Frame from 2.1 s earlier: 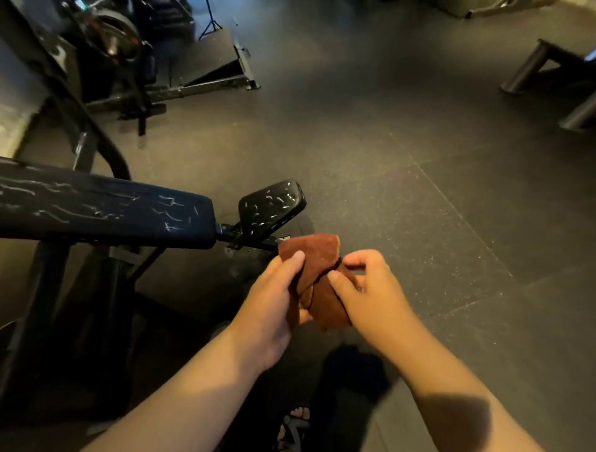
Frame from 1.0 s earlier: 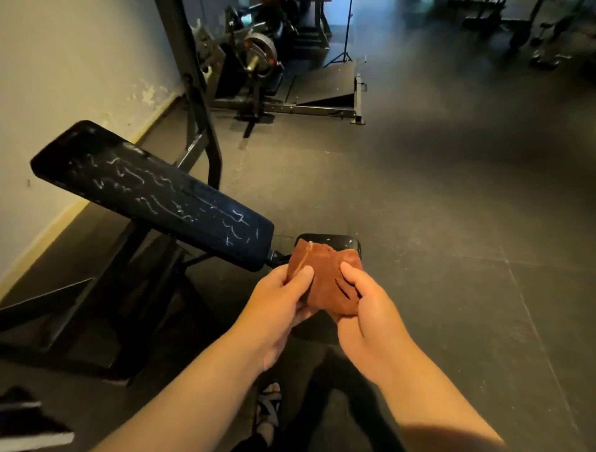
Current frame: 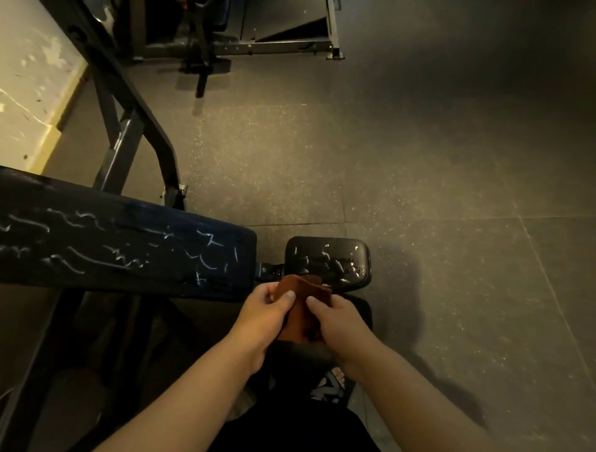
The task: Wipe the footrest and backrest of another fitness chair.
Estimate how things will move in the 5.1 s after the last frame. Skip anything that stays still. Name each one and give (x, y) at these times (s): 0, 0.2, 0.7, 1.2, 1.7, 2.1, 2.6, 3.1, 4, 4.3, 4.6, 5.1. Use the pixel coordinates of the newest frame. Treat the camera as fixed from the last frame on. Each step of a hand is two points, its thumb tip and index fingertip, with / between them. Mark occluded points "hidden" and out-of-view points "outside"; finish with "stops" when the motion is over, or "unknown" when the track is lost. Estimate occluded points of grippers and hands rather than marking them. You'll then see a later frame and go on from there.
brown cleaning cloth: (301, 306) (301, 290) (304, 270) (293, 270) (296, 273) (299, 261) (294, 267) (304, 270) (297, 286) (291, 289) (299, 284) (292, 285)
left hand: (292, 289)/(290, 284) (293, 271)/(290, 267) (296, 256)/(295, 254) (288, 269)/(292, 258) (292, 274)/(295, 269) (301, 274)/(299, 259) (294, 274)/(297, 264) (285, 288)/(292, 277) (284, 291)/(290, 277) stops
right hand: (311, 296)/(305, 296) (309, 282)/(310, 280) (310, 268)/(313, 266) (294, 273)/(296, 267) (296, 278)/(300, 267) (296, 268)/(300, 261) (292, 278)/(297, 266) (299, 276)/(308, 264) (299, 297)/(300, 282) (288, 299)/(293, 286) (295, 293)/(302, 281) (292, 298)/(292, 281)

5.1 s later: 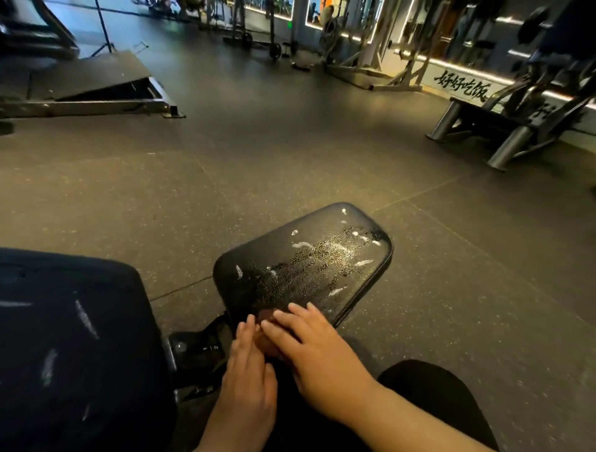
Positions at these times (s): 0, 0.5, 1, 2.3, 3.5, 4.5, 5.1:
brown cleaning cloth: (270, 333) (304, 300) (265, 341) (339, 276) (311, 298) (343, 254) (363, 234)
left hand: (267, 357)/(260, 315) (259, 365)/(252, 319) (256, 370)/(251, 325) (285, 365)/(281, 324) (289, 367)/(283, 322) (319, 330)/(310, 293) (316, 332)/(307, 296)
right hand: (285, 359)/(266, 323) (312, 324)/(305, 295) (282, 363)/(267, 335) (344, 306)/(337, 272) (319, 321)/(310, 288) (347, 276)/(344, 249) (363, 249)/(366, 231)

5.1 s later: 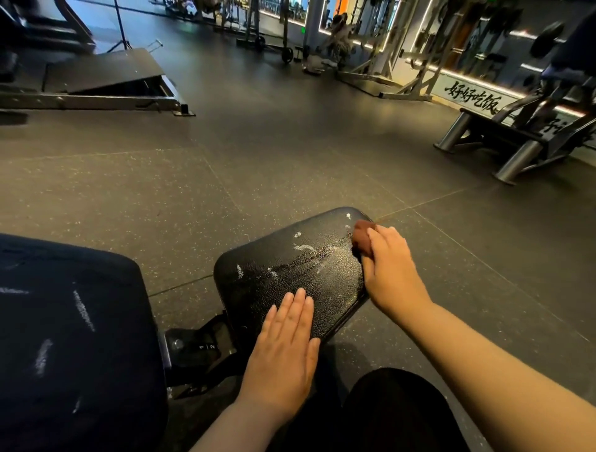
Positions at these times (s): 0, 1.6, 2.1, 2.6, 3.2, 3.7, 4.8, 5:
brown cleaning cloth: (365, 240) hidden (306, 268) (320, 262) (333, 246) (331, 230) (342, 216) (338, 213)

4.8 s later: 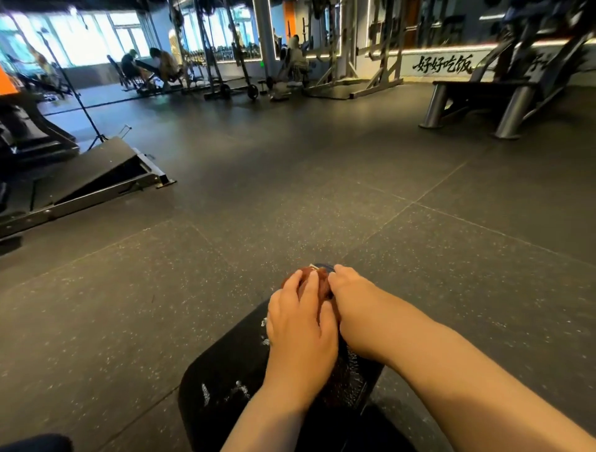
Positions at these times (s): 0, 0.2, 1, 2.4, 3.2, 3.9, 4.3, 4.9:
brown cleaning cloth: (309, 284) (304, 282) (320, 281) (287, 348) (222, 445) (187, 424) (182, 408) (171, 416)
left hand: (323, 298)/(307, 267) (328, 298)/(313, 273) (336, 287)/(322, 267) (308, 366)/(288, 327) outside/(197, 451) outside/(210, 445) outside/(203, 442) outside
right hand: (332, 307)/(326, 265) (337, 299)/(329, 266) (341, 292)/(332, 255) (314, 337)/(289, 313) outside/(230, 425) (195, 446)/(175, 417) (195, 427)/(172, 405) (186, 439)/(164, 420)

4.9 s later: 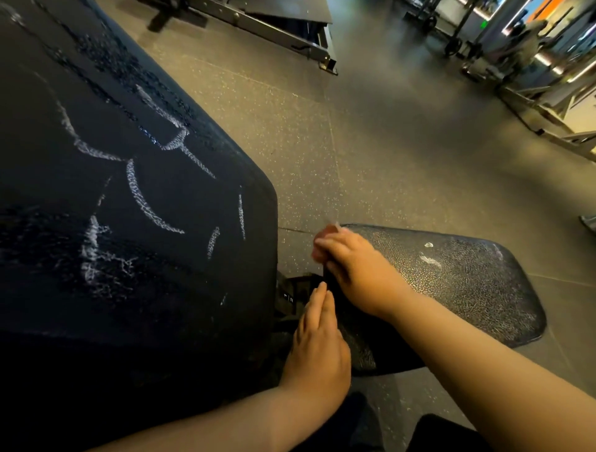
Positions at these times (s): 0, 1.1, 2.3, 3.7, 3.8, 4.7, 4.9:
brown cleaning cloth: (328, 242) (369, 281) (358, 305) (358, 284) (369, 311) (384, 292) (368, 263)
left hand: (334, 323)/(326, 282) (311, 347)/(312, 295) (364, 317)/(341, 281) (356, 292)/(352, 265) (370, 329)/(374, 289) (392, 300)/(385, 275) (381, 269)/(372, 247)
right hand: (329, 263)/(319, 240) (364, 313)/(363, 279) (373, 321)/(359, 287) (400, 312)/(385, 272) (397, 309)/(383, 270) (426, 297)/(427, 259) (430, 297)/(435, 262)

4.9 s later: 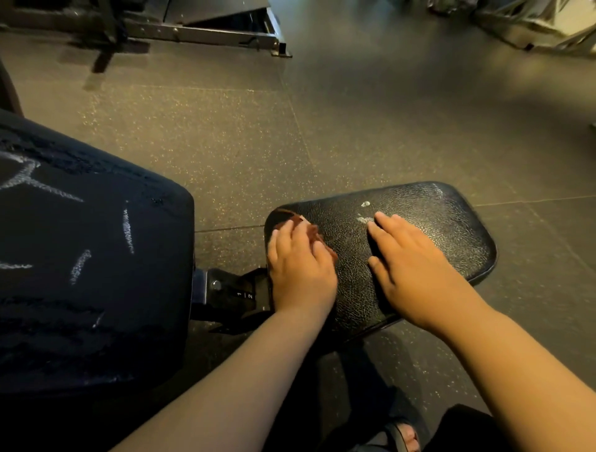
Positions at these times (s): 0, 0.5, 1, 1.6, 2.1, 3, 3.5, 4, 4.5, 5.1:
brown cleaning cloth: (304, 240) (373, 246) (352, 222) (387, 239) (363, 216) (369, 210) (367, 223) (371, 243) (366, 234) (353, 202)
left hand: (315, 243)/(306, 222) (400, 258)/(381, 230) (356, 225)/(350, 213) (395, 248)/(391, 228) (363, 216)/(366, 204) (377, 206)/(370, 200) (390, 237)/(377, 209) (394, 263)/(382, 234) (384, 246)/(370, 220) (367, 202)/(353, 192)
right hand: (369, 258)/(371, 220) (395, 244)/(398, 205) (404, 240)/(400, 200) (404, 239)/(397, 202) (408, 241)/(400, 201) (407, 240)/(402, 200) (405, 239)/(399, 200) (401, 237)/(398, 199) stops

